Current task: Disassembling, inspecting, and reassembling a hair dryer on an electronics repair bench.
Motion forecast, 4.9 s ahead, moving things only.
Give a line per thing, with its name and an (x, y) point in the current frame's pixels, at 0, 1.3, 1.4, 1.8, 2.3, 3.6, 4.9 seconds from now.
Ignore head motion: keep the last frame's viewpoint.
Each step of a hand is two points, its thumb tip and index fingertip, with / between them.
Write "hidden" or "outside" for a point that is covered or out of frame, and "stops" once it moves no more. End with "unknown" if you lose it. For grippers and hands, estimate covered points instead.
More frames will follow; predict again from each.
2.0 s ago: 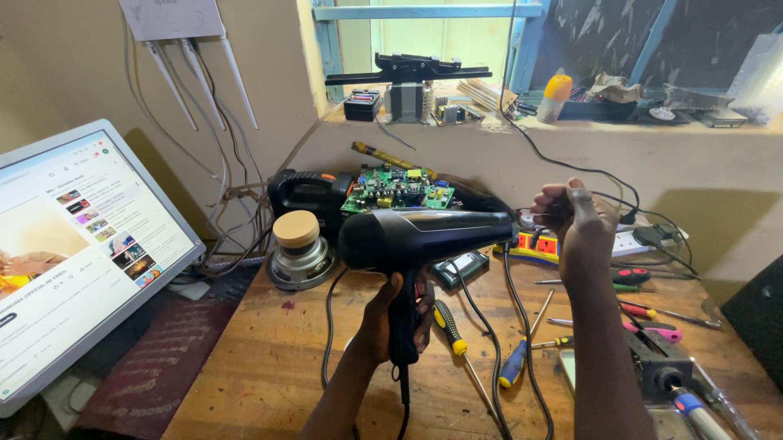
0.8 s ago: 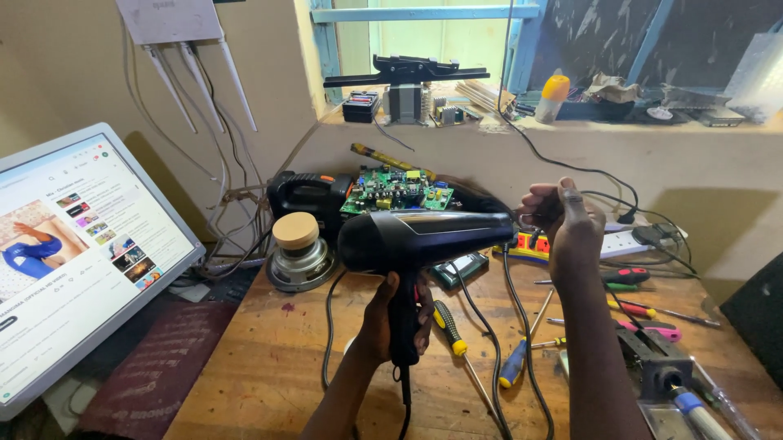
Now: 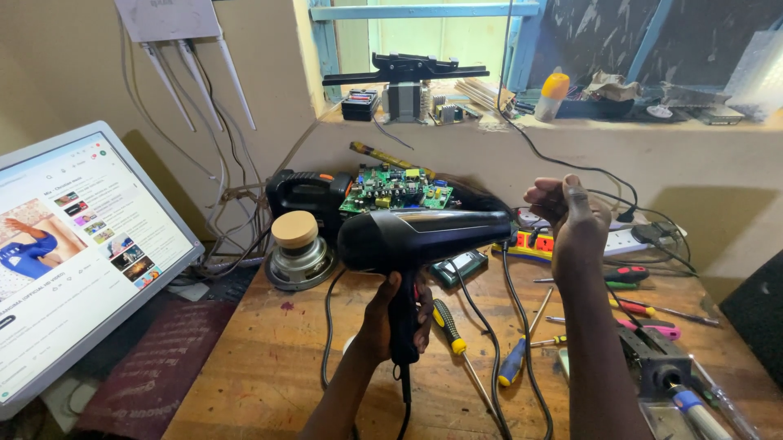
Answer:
black hair dryer: (410, 244) (401, 243) (394, 242) (386, 245) (372, 246) (401, 240) (409, 242)
left hand: (395, 277)/(423, 294) (370, 270)/(404, 297) (362, 270)/(395, 298) (351, 276)/(383, 305) (340, 277)/(371, 312) (384, 264)/(410, 284) (402, 271)/(416, 286)
right hand: (572, 180)/(539, 184) (562, 179)/(528, 184) (560, 179)/(525, 184) (557, 179)/(522, 186) (555, 181)/(520, 187) (567, 177)/(528, 183) (594, 176)/(555, 179)

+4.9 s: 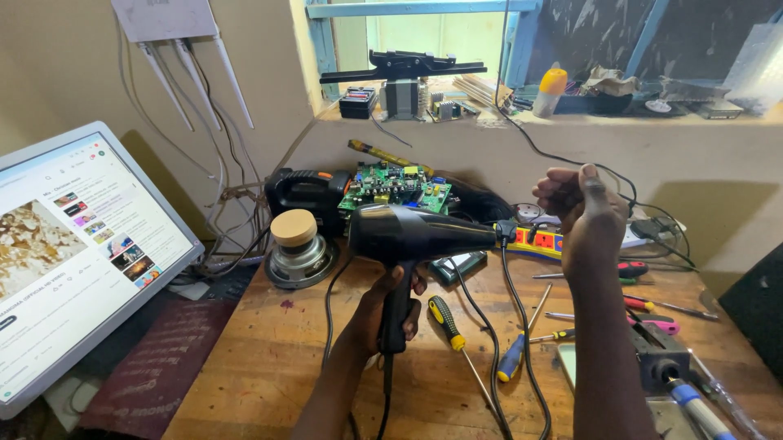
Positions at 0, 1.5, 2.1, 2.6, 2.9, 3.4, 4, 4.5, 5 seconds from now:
black hair dryer: (407, 238) (409, 236) (410, 236) (422, 238) (422, 233) (423, 254) (413, 238) (406, 238) (401, 245)
left hand: (400, 266)/(414, 281) (402, 266)/(417, 282) (410, 268)/(424, 283) (434, 283)/(432, 279) (436, 290)/(439, 286) (447, 303)/(441, 275) (435, 294)/(435, 269) (420, 284)/(417, 281) (406, 279)/(415, 279)
right hand: (591, 170)/(552, 174) (583, 170)/(547, 177) (568, 174)/(537, 179) (513, 194)/(510, 183) (400, 275)/(390, 238) (412, 248)/(401, 257) (379, 412)/(373, 417) (377, 408)/(370, 413) (381, 385)/(366, 366)

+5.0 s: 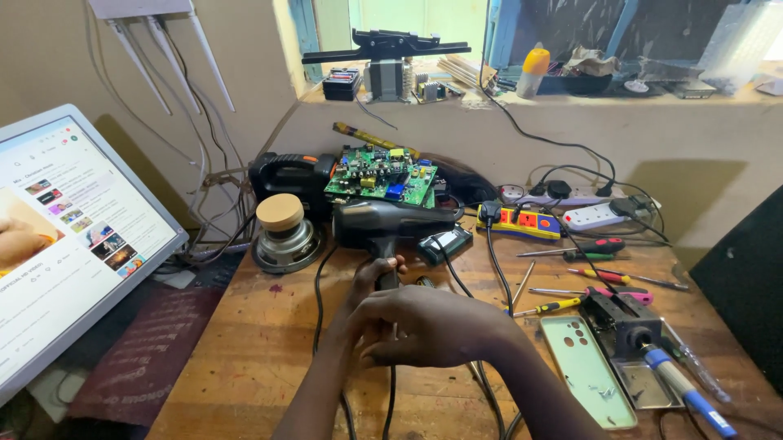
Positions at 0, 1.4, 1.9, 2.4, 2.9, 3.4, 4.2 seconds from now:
black hair dryer: (387, 227) (396, 255) stops
left hand: (392, 260)/(401, 259) (411, 280)/(397, 297) (412, 278)/(386, 299) (541, 180)/(544, 173) (554, 183)/(554, 179) (549, 185)/(545, 188) (555, 179)/(552, 179)
right hand: (367, 359)/(353, 342) (555, 230)/(554, 232) (628, 202)/(630, 195) (588, 207)/(575, 189) (579, 208)/(569, 191) (579, 204)/(564, 194) (578, 204)/(569, 199)

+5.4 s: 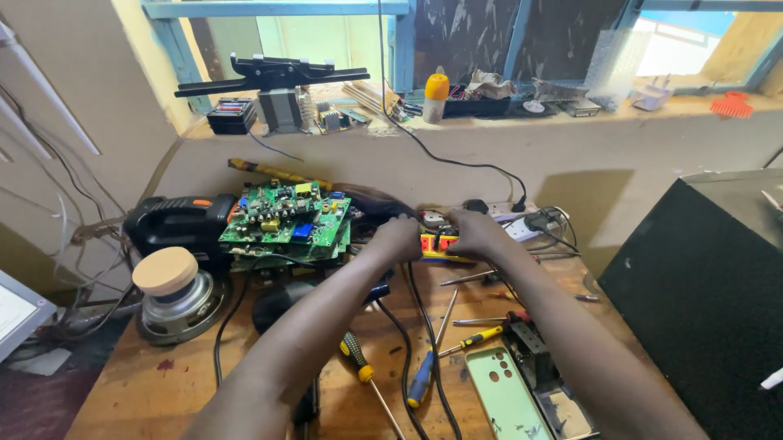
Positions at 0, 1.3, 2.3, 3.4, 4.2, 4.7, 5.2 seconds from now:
black hair dryer plug: (410, 244) (410, 241) (493, 211) (546, 182) (525, 185) (536, 175) (514, 211)
yellow and blue power strip: (436, 247) (431, 250) (448, 270) stops
left hand: (418, 246)/(411, 231) (425, 255)/(421, 221) (500, 208)/(477, 196) (484, 222)/(484, 222) (481, 206)/(479, 202) (479, 235)/(477, 229) (475, 214)/(472, 207)
right hand: (447, 246)/(444, 221) (440, 263)/(444, 222) (499, 226)/(500, 202) (535, 175)/(551, 168) (515, 174)/(527, 179) (525, 179)/(549, 163) (505, 217)/(513, 201)

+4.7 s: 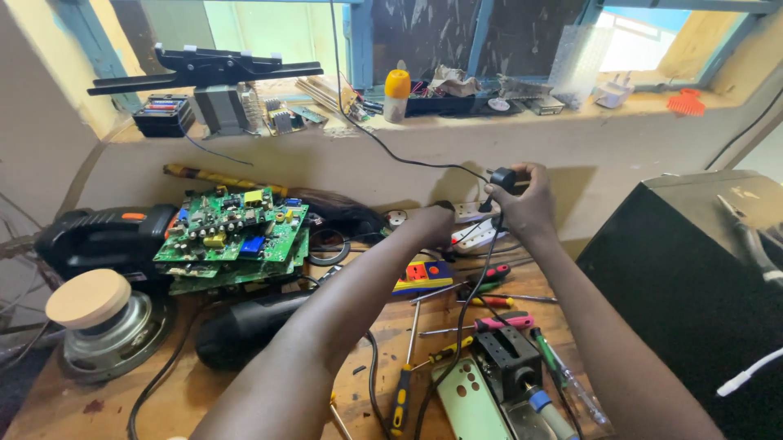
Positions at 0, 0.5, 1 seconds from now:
black hair dryer plug: (503, 181) (482, 215) (474, 227)
left hand: (447, 242)/(445, 234) (443, 220)/(439, 211) (456, 225)/(452, 203)
right hand: (491, 187)/(516, 169) (473, 223)/(480, 206) (472, 234)/(471, 222)

